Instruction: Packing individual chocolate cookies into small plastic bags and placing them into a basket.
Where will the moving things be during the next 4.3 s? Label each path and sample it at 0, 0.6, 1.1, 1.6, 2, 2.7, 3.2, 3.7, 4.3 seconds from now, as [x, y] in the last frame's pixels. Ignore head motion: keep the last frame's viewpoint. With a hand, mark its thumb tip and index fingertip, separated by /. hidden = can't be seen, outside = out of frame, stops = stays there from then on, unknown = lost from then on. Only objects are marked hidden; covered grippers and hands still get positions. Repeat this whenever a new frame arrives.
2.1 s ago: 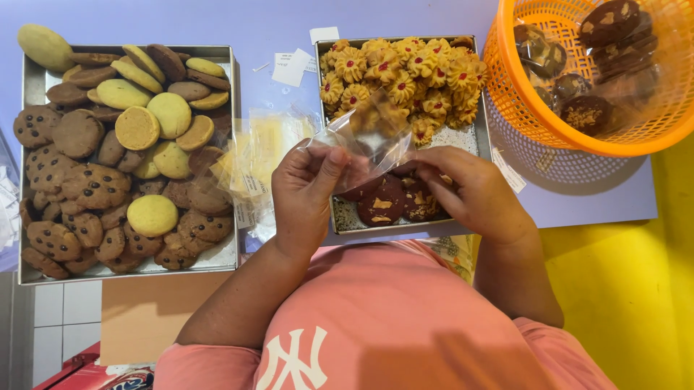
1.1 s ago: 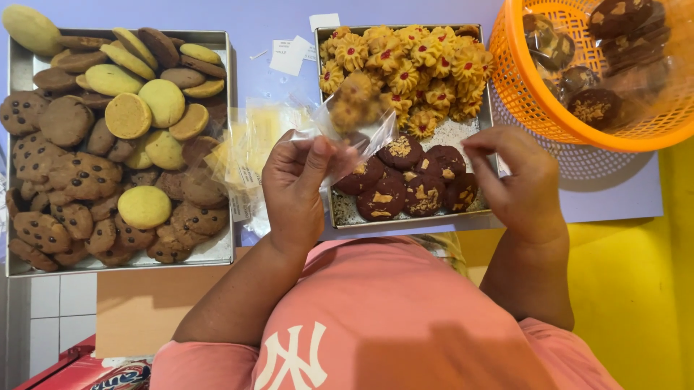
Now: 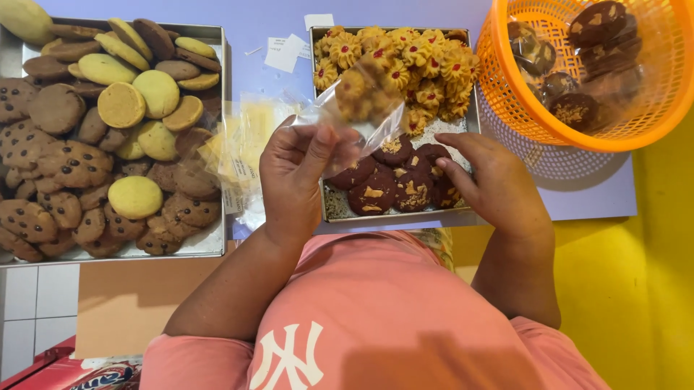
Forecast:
small clear plastic bag: [354, 115] [358, 116] [367, 121] [393, 128] [392, 130] [403, 143] [402, 150] [388, 143] [370, 146]
nut-topped chocolate cookie: [448, 193] [448, 188] [466, 175] [482, 101] [488, 120] [447, 150] [418, 153] [377, 149] [354, 151]
left hand: [326, 127]/[330, 136] [333, 127]/[335, 129] [342, 133]/[345, 138] [369, 138]/[373, 132] [372, 139]/[376, 136] [385, 143]/[380, 152] [379, 141]/[394, 127] [367, 136]/[379, 119] [358, 136]/[368, 118]
right hand: [443, 161]/[437, 140] [457, 194]/[449, 167] [473, 187]/[468, 172] [502, 113]/[521, 68] [503, 130]/[524, 134] [479, 154]/[454, 165] [449, 156]/[427, 163] [427, 153]/[407, 141] [467, 151]/[460, 139]

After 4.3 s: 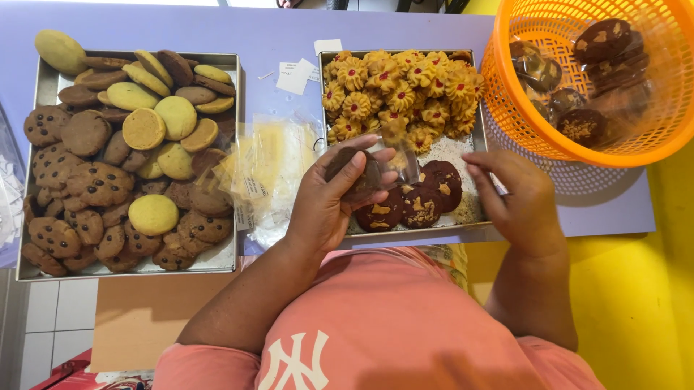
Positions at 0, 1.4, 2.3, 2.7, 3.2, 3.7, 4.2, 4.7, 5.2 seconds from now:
small clear plastic bag: [374, 166] [381, 168] [381, 167] [381, 152] [378, 156] [392, 143] [397, 141] [395, 144] [401, 151]
nut-topped chocolate cookie: [354, 174] [360, 177] [358, 176] [355, 164] [354, 167] [367, 158] [370, 156] [372, 157] [380, 161]
white printed paper label: [499, 182] [495, 167] [527, 163] [522, 159] [526, 157] [518, 128] [485, 154] [449, 141] [413, 163]
left hand: [362, 156]/[372, 139] [370, 163]/[378, 146] [368, 162]/[377, 144] [366, 149]/[375, 128] [364, 151]/[372, 131] [376, 143]/[384, 122] [379, 142]/[389, 119] [383, 140]/[397, 119] [389, 138]/[404, 122]
right hand: [470, 170]/[463, 158] [501, 180]/[498, 169] [539, 169]/[540, 158] [533, 169]/[531, 157] [539, 164]/[539, 155] [529, 138]/[549, 115] [502, 146]/[502, 158] [468, 142]/[473, 136] [438, 162]/[439, 148]

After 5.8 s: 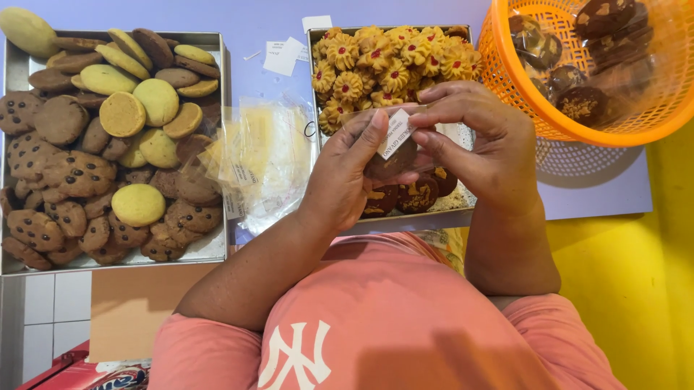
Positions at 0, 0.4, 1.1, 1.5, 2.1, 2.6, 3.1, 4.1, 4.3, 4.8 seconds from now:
small clear plastic bag: [401, 146] [397, 148] [399, 152] [399, 149] [399, 153] [398, 153] [399, 145] [406, 158] [413, 151] [426, 161]
nut-topped chocolate cookie: [388, 154] [387, 155] [386, 159] [380, 156] [381, 159] [381, 159] [379, 155] [382, 167] [388, 166] [404, 177]
white printed paper label: [395, 133] [395, 139] [398, 155] [391, 153] [393, 158] [393, 158] [390, 151] [390, 167] [396, 167] [411, 179]
left hand: [382, 116]/[408, 109] [378, 118]/[411, 114] [374, 119]/[412, 121] [363, 116]/[408, 117] [366, 118]/[408, 119] [367, 117]/[403, 119] [368, 117]/[401, 113] [380, 136]/[400, 143] [390, 156]/[401, 143] [404, 177]/[406, 153]
right hand: [414, 132]/[417, 122] [416, 132]/[420, 121] [414, 132]/[419, 125] [439, 186]/[404, 148] [434, 200]/[396, 159] [428, 200]/[392, 160] [446, 194]/[416, 145] [430, 179]/[428, 170] [445, 169]/[436, 163] [467, 168]/[460, 154]

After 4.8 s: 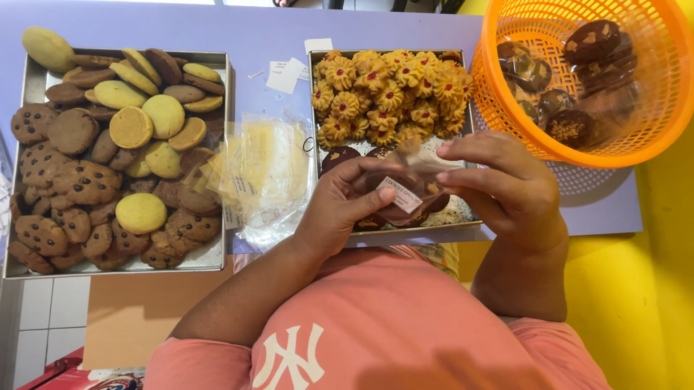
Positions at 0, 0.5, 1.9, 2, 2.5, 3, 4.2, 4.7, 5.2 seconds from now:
small clear plastic bag: [412, 179] [405, 184] [398, 181] [398, 182] [398, 198] [389, 193] [397, 150] [481, 108] [576, 60]
nut-topped chocolate cookie: [393, 193] [389, 194] [379, 188] [379, 188] hidden hidden [389, 157] [473, 113] [571, 60]
white printed paper label: [399, 195] [397, 195] [385, 190] [385, 190] hidden hidden hidden hidden hidden
left hand: [392, 193]/[395, 170] [397, 196]/[398, 175] [370, 181]/[372, 175] [370, 182]/[375, 176] [391, 201]/[393, 196] [348, 165]/[370, 160] [378, 175]/[359, 132] [359, 178]/[333, 137] [355, 180]/[333, 141]
right hand: [450, 187]/[444, 173] [407, 215]/[421, 134] [417, 184]/[426, 139] [417, 187]/[425, 140] [391, 212]/[377, 168] [398, 200]/[395, 193] [423, 144]/[435, 141] unknown

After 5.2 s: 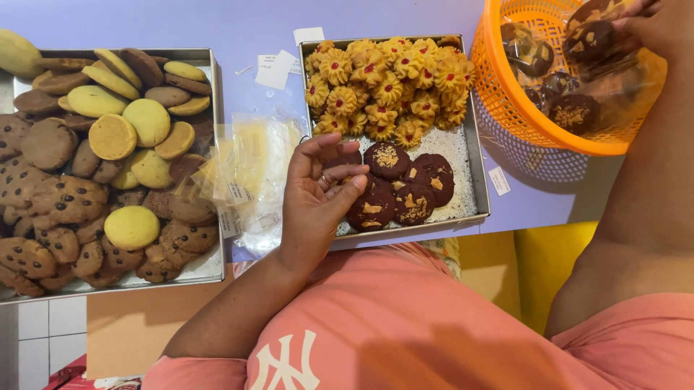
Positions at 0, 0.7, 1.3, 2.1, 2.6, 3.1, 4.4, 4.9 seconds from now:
small clear plastic bag: hidden hidden hidden hidden hidden [253, 157] [362, 139] [415, 141]
left hand: [363, 181]/[338, 141] [312, 169]/[340, 158] [323, 175]/[323, 157] [297, 184]/[292, 155] [301, 181]/[293, 154] [289, 172]/[289, 153] [348, 153]/[344, 153] [359, 161]/[396, 137]

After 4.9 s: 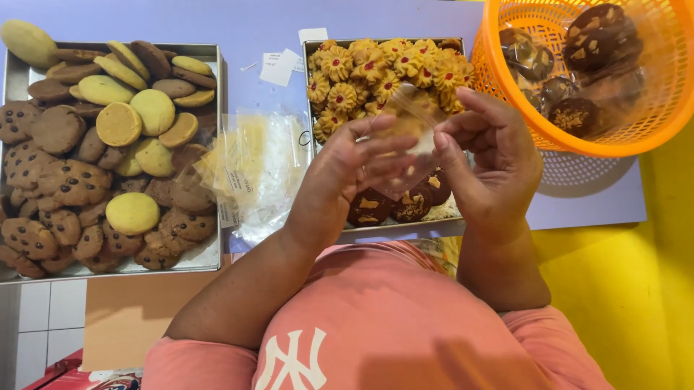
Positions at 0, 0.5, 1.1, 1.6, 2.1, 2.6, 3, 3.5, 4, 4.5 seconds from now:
small clear plastic bag: [410, 130] [398, 148] [399, 142] [402, 138] [410, 143] [401, 125] [404, 163] [405, 178] stops
left hand: [356, 145]/[393, 127] [382, 153]/[384, 155] [390, 150]/[382, 149] [391, 149]/[382, 154] [392, 158]/[385, 136] [379, 153]/[398, 126] [381, 166]/[398, 140] [396, 181]/[405, 157] [384, 169]/[395, 163] [382, 176]/[388, 159]
right hand: [438, 138]/[464, 97] [427, 145]/[449, 107] [455, 136]/[488, 97] [424, 151]/[423, 134] [413, 149]/[417, 151] [408, 172]/[408, 135] [400, 190]/[376, 157] [389, 218]/[359, 186] [381, 221]/[354, 187] [390, 220]/[363, 179]

